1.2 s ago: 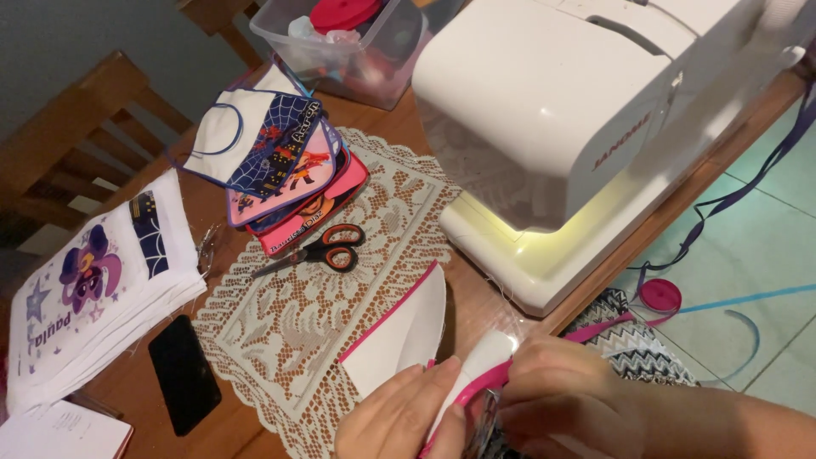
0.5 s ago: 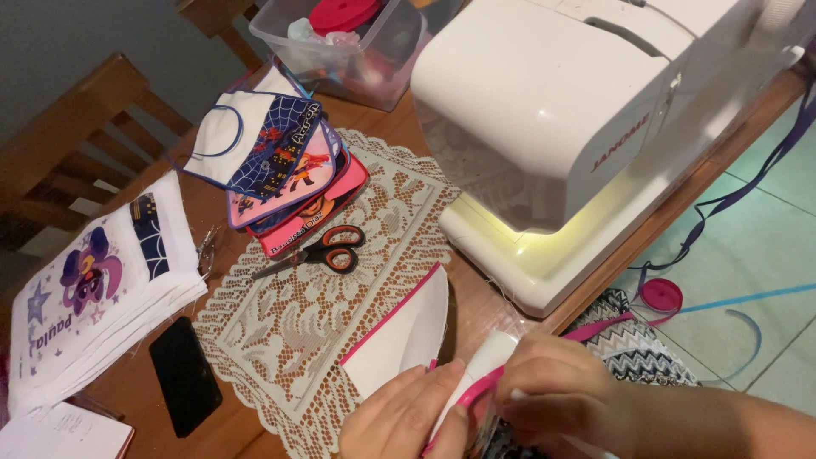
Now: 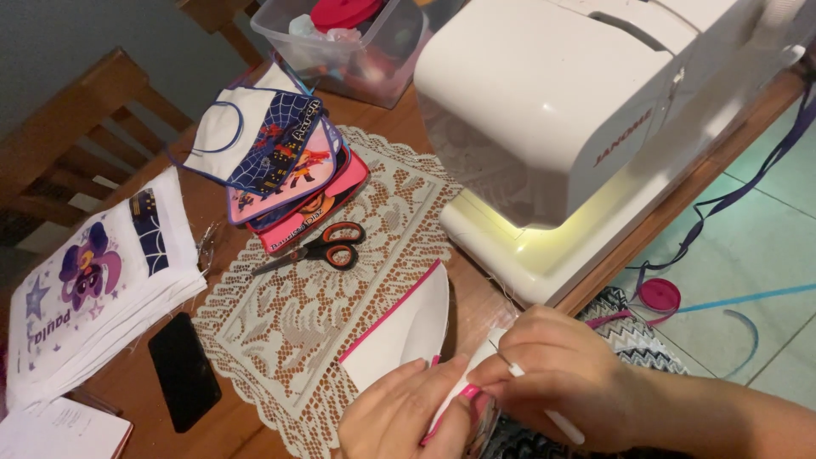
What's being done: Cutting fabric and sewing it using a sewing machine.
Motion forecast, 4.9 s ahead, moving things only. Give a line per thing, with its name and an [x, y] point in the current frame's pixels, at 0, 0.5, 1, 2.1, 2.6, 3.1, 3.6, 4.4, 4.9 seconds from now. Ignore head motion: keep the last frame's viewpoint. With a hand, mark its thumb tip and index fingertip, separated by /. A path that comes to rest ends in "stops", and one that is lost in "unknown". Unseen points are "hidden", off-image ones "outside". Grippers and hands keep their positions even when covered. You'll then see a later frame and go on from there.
white fabric bag with pink trim: [459, 385] [464, 383] [466, 384] [474, 379] [473, 377] [472, 376] [481, 381] stops
white seam ripper: [551, 412] [573, 408] [573, 406] [515, 420] [512, 419] [511, 420] [526, 410] [515, 420] [534, 402]
left hand: [482, 388]/[464, 397] [468, 383]/[462, 401] [462, 384]/[462, 403] [470, 398]/[461, 411] [459, 389]/[457, 372] [457, 394]/[457, 378] [480, 409]/[467, 416] [470, 403]/[469, 416] [468, 409]/[475, 416]
right hand: [508, 403]/[493, 393] [513, 390]/[526, 402] [512, 388]/[531, 398] [532, 448]/[523, 418] [531, 448]/[529, 427] [523, 442]/[520, 421] [532, 446]/[516, 427] outside/[515, 445] [525, 450]/[511, 431]

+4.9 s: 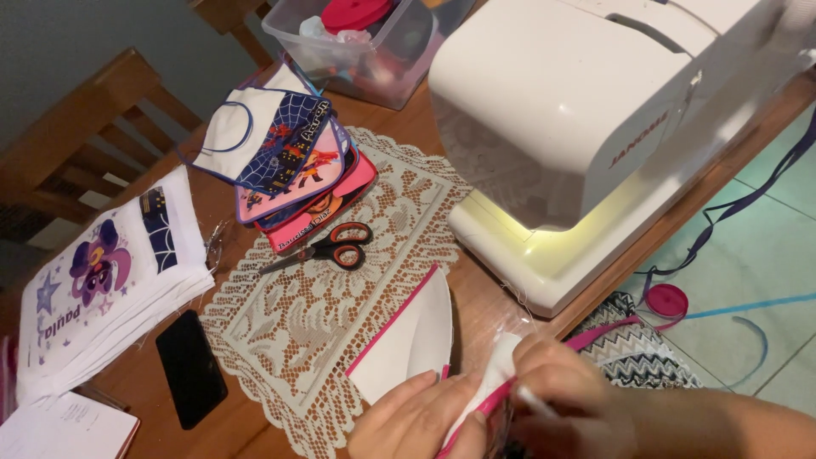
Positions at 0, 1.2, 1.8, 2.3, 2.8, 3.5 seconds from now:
white fabric bag with pink trim: [486, 385] [475, 388] [483, 375] [487, 386] [484, 390] [453, 395]
white seam ripper: [538, 404] [557, 402] [564, 422] [542, 424] [526, 429] [567, 385]
left hand: [472, 409]/[479, 417] [467, 397]/[469, 376] [477, 405]/[465, 403] [459, 422]/[471, 395] [474, 424]/[475, 402] [477, 393]/[485, 385]
right hand: [529, 452]/[515, 433] [521, 417]/[506, 403] [565, 428]/[588, 426] [508, 423]/[508, 406] [504, 430]/[501, 419] [503, 393]/[516, 389]

